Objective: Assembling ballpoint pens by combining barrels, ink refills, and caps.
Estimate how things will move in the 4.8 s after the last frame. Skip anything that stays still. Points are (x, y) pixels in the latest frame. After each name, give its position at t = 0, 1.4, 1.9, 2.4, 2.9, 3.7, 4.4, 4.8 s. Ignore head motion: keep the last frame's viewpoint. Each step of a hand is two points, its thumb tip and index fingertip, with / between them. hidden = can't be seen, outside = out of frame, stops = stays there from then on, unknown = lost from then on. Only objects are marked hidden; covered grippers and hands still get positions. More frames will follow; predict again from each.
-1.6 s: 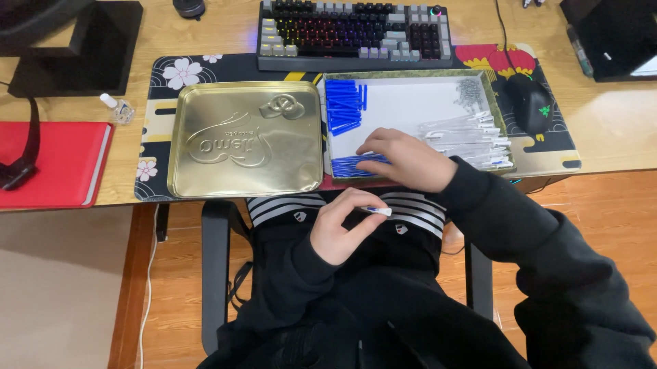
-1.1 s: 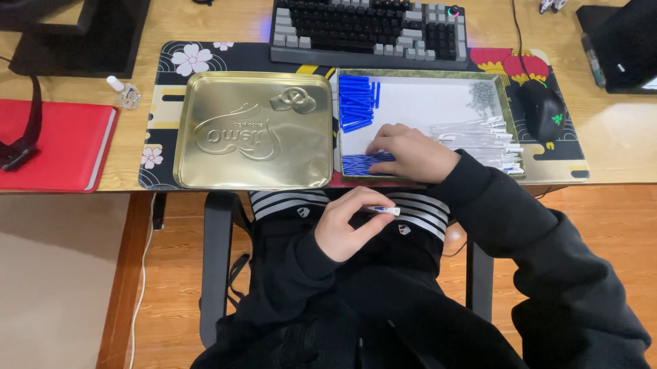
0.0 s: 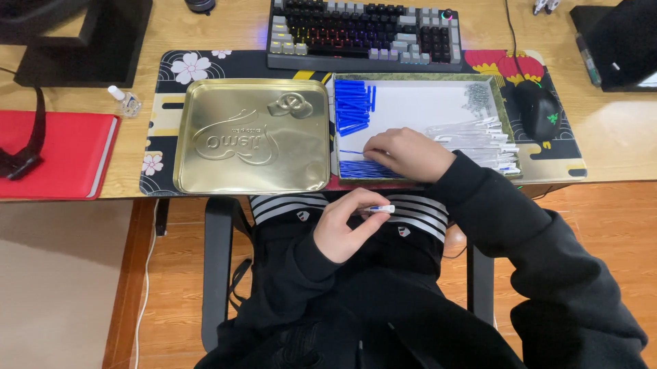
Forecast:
clear pen barrel with white clip: (377, 209) (348, 196) (343, 194) (339, 197) (344, 196) (348, 201) (379, 210) (372, 207)
thin blue ink refill: (361, 153) (397, 172) (355, 188) hidden hidden hidden hidden hidden
blue pen cap: (374, 98) (374, 98) (374, 98) (374, 98) (371, 100) (391, 112) (426, 196) (410, 198)
left hand: (386, 216)/(389, 204) (365, 190)/(365, 184) (361, 190)/(355, 181) (360, 192)/(356, 185) (357, 192)/(357, 181) (363, 198)/(367, 183) (392, 210)/(396, 198) (387, 208)/(390, 196)
right hand: (366, 154)/(364, 156) (431, 156)/(437, 146) (387, 116)/(377, 108) (396, 120)/(383, 105) (394, 116)/(378, 99) (400, 117)/(397, 110) (417, 201)/(413, 192) (405, 201)/(405, 192)

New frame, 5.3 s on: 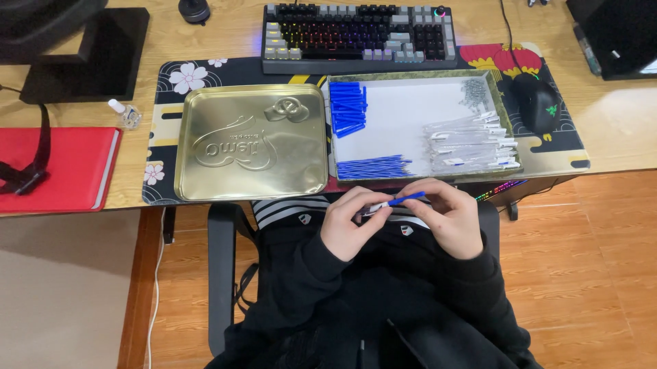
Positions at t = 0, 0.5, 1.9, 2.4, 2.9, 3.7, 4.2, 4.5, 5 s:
clear pen barrel with white clip: (374, 208) (371, 208) (393, 210) (403, 221) (346, 190) (221, 117) (206, 112) (195, 109) (194, 108)
blue pen cap: (407, 198) (401, 201) (411, 205) (418, 222) (358, 188) hidden hidden hidden hidden
left hand: (390, 208)/(392, 198) (387, 206)/(390, 199) (388, 215)/(394, 200) (394, 223)/(404, 208) (339, 196)/(346, 181) (211, 131)/(213, 125) (218, 136)/(210, 132) (205, 124)/(197, 125) (200, 123)/(196, 124)
right hand: (404, 203)/(405, 194) (399, 206)/(399, 195) (415, 207)/(417, 198) (431, 230)/(438, 187) (419, 221)/(436, 185) (439, 201)/(441, 186) (442, 201)/(443, 187) (436, 202)/(434, 186) (438, 201)/(442, 183)

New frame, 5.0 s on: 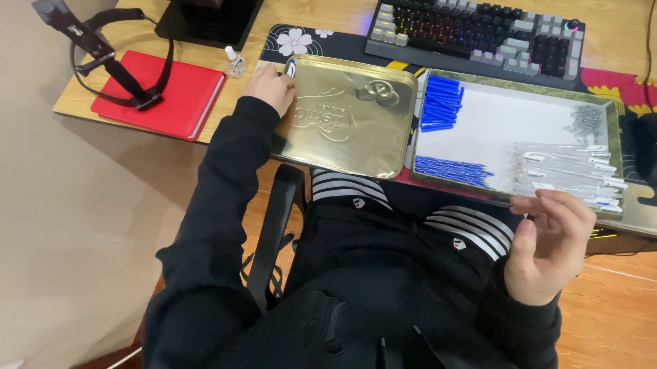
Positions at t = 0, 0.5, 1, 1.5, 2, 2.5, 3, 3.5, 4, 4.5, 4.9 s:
clear pen barrel with white clip: (289, 72) (289, 75) (283, 91) stops
clear pen barrel with white clip: hidden hidden (580, 146) (568, 148) (577, 102) (495, 195) (491, 221) (490, 221) (485, 213) (474, 220) (461, 203)
small metal spring: hidden hidden hidden hidden hidden hidden hidden hidden hidden (599, 110) (485, 198)
left hand: (294, 87)/(289, 87) (295, 79)/(293, 63) (466, 236)/(474, 228) (467, 246)/(476, 240) (469, 225)/(484, 217) (462, 209)/(468, 199) (466, 226)/(479, 215) (464, 226)/(477, 216) (459, 224)/(476, 208) (466, 226)/(483, 205) (463, 209)/(471, 195)
right hand: (530, 218)/(541, 202) (577, 208)/(574, 197) (622, 129)/(624, 129) (582, 148)/(577, 141) (592, 117)/(591, 112) (487, 200)/(483, 192) (583, 133)/(588, 127) (585, 128)/(591, 131) (587, 127)/(594, 129) (608, 112)/(600, 104) (494, 201)/(482, 197)

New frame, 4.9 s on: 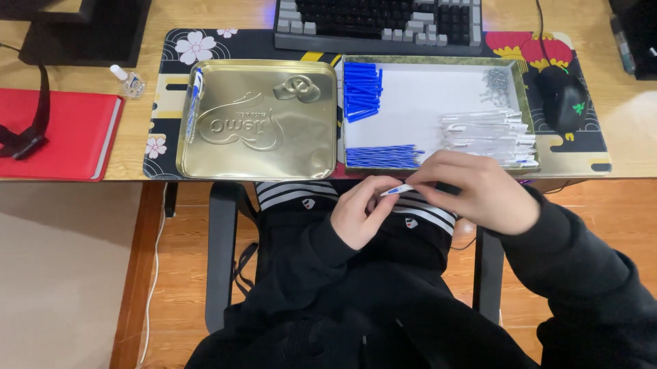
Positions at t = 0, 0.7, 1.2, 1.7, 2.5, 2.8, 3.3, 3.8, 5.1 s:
clear pen barrel with white clip: (393, 191) (390, 190) (379, 181) (381, 184) (365, 176) (365, 188) (355, 188) (362, 195) (355, 187)
thin blue ink refill: hidden hidden (366, 150) (365, 142) (415, 138) (415, 160) (368, 181) hidden hidden
blue pen cap: hidden hidden (361, 116) (361, 116) (361, 116) (361, 116) (361, 116) (358, 116) (390, 175)
left hand: (396, 197)/(400, 181) (392, 195)/(397, 181) (378, 186)/(382, 173) (378, 186)/(385, 174) (370, 178)/(380, 158) (383, 184)/(385, 178) (376, 182)/(372, 174) (384, 192)/(382, 187) (371, 180)/(377, 169)
right hand: (419, 185)/(407, 184) (400, 188)/(398, 180) (366, 154)/(367, 146) (366, 145)/(366, 145) (430, 125)/(433, 99) (444, 136)/(448, 121) (404, 127)/(393, 122) (367, 119)/(365, 116) (386, 182)/(377, 179)

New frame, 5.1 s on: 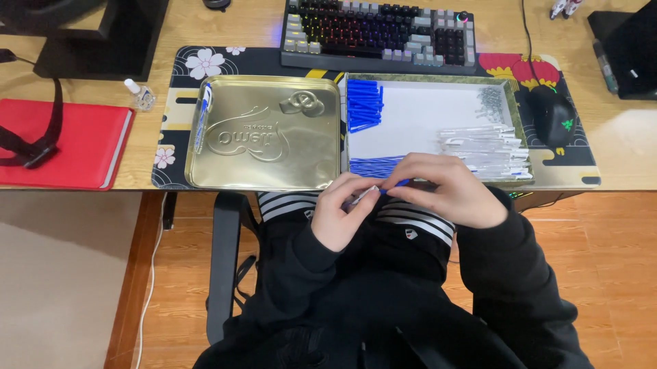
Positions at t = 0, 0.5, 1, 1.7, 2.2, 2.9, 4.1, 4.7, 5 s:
clear pen barrel with white clip: (360, 197) (367, 198) (360, 197) (362, 199) (372, 196) (402, 212) (225, 143) (233, 141) (233, 137)
blue pen cap: (395, 184) (398, 186) (389, 183) (380, 190) hidden hidden (212, 138) hidden hidden
left hand: (375, 189)/(381, 179) (382, 196)/(385, 185) (376, 192)/(380, 182) (381, 195)/(382, 183) (387, 196)/(385, 183) (398, 218)/(402, 204) (237, 147)/(236, 139) (218, 153)/(212, 149) (218, 161)/(216, 154)
right hand: (391, 191)/(382, 188) (396, 191)/(385, 188) (402, 183)/(392, 175) (385, 194)/(384, 190) (393, 202)/(383, 185) (390, 227)/(391, 173) (458, 200)/(466, 177) (444, 203)/(445, 180) (442, 204)/(445, 180)

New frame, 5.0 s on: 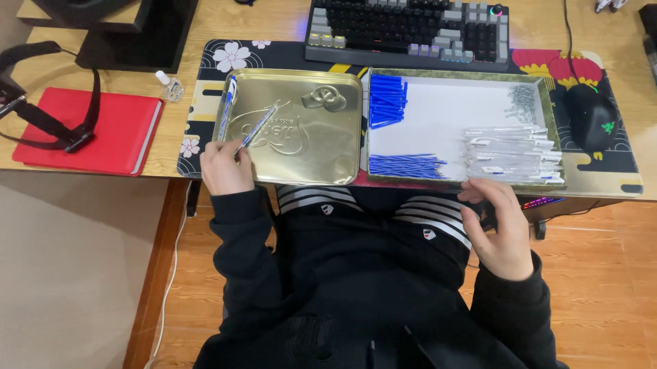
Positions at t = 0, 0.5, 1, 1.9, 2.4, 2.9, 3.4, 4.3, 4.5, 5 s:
clear pen barrel with white clip: (257, 129) (241, 117) (230, 108) (230, 104) (234, 112) stops
clear pen barrel with white clip: hidden hidden hidden hidden (504, 169) (504, 169) (509, 170) (509, 171) (509, 171) (505, 154)
left hand: (241, 152)/(240, 145) (239, 138)/(238, 130) (238, 127)/(230, 127) (241, 126)/(227, 121) (293, 140)/(287, 126) (331, 151)/(333, 140) (334, 153)/(335, 143) (337, 155)/(340, 146) (339, 157)/(341, 149) (348, 160)/(353, 151)
right hand: (465, 206)/(471, 180) (457, 206)/(457, 184) (449, 207)/(450, 186) (446, 210)/(440, 191) (503, 179)/(503, 165) (515, 180)/(516, 165) (516, 179)/(515, 164) (520, 176)/(519, 170) (521, 175)/(519, 170) (512, 159)/(512, 154)

